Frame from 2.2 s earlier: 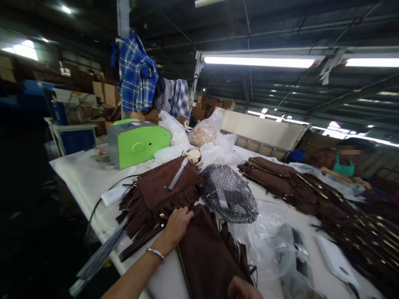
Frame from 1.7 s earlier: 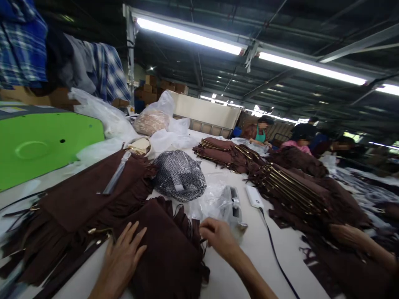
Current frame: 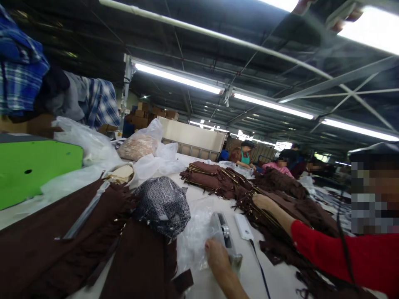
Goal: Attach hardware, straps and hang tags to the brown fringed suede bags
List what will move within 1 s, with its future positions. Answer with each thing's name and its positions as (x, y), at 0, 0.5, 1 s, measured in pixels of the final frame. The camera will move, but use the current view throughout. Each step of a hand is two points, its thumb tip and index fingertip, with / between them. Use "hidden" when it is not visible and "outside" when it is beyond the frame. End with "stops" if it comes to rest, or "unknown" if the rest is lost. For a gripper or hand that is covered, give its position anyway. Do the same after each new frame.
right hand: (211, 247)/(206, 250) (218, 264)/(214, 270) outside

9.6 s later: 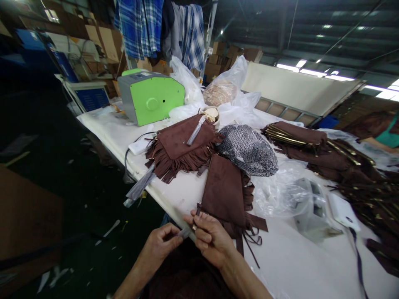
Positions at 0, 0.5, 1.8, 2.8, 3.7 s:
left hand: (185, 236)/(180, 241) (189, 235)/(182, 239) (191, 232)/(192, 233) (190, 240)/(186, 245) (185, 237)/(181, 245)
right hand: (196, 217)/(194, 214) (198, 217)/(194, 215) (196, 219)/(194, 218) (197, 219)/(194, 219) (196, 222)/(193, 223)

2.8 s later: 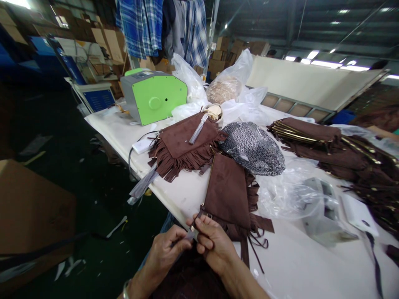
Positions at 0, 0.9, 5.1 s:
brown fringed suede bag: (229, 194) (229, 195) (236, 189)
clear plastic tassel sleeve: (189, 237) (184, 236) (202, 197)
right hand: (198, 219)/(195, 218) (197, 222)/(195, 222) (205, 206)/(201, 194)

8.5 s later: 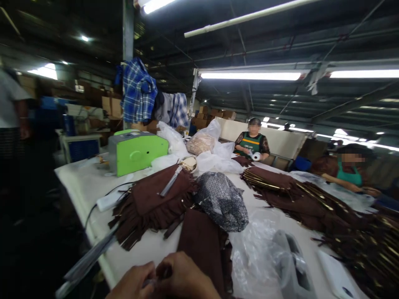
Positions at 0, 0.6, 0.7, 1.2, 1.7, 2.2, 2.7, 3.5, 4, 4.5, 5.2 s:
brown fringed suede bag: (203, 249) (203, 258) (201, 261) (202, 262) (204, 266) (210, 262) (207, 265) (202, 268) (193, 268) (186, 272) (186, 281)
clear plastic tassel sleeve: hidden (148, 288) (149, 285) (153, 288) outside outside outside outside outside outside outside
right hand: (156, 297)/(155, 283) (161, 289)/(158, 290) (163, 287)/(156, 290) (164, 292)/(158, 290) (161, 298)/(157, 298) outside/(167, 294) (321, 287)/(319, 297) outside outside outside outside

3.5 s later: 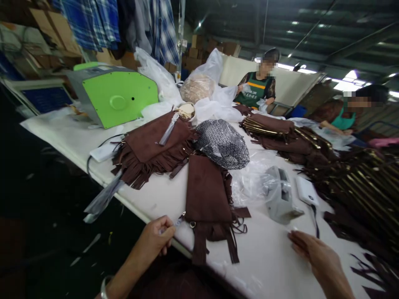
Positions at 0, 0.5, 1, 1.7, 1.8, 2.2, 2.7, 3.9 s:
brown fringed suede bag: (208, 196) (200, 197) (194, 200) (194, 205) (194, 206) (189, 207) (192, 197) (189, 208)
clear plastic tassel sleeve: (175, 225) (165, 238) (155, 240) (159, 247) (157, 245) (152, 240) (148, 248) (146, 248)
piece of clear tape: (293, 231) (173, 232) (164, 234) (162, 244) (160, 241) (156, 237) (155, 239) (153, 241)
left hand: (179, 227)/(173, 235) (168, 235)/(166, 245) (161, 240)/(158, 250) (156, 245)/(152, 261) (156, 244)/(151, 259) (156, 242)/(153, 254) (150, 247)/(153, 253) (153, 245)/(153, 254)
right hand: (298, 230)/(299, 233) (173, 238)/(175, 248) (159, 233)/(167, 248) (155, 243)/(159, 246) (157, 247)/(160, 248) (154, 240)/(150, 242) (158, 240)/(152, 231) (152, 245)/(149, 243)

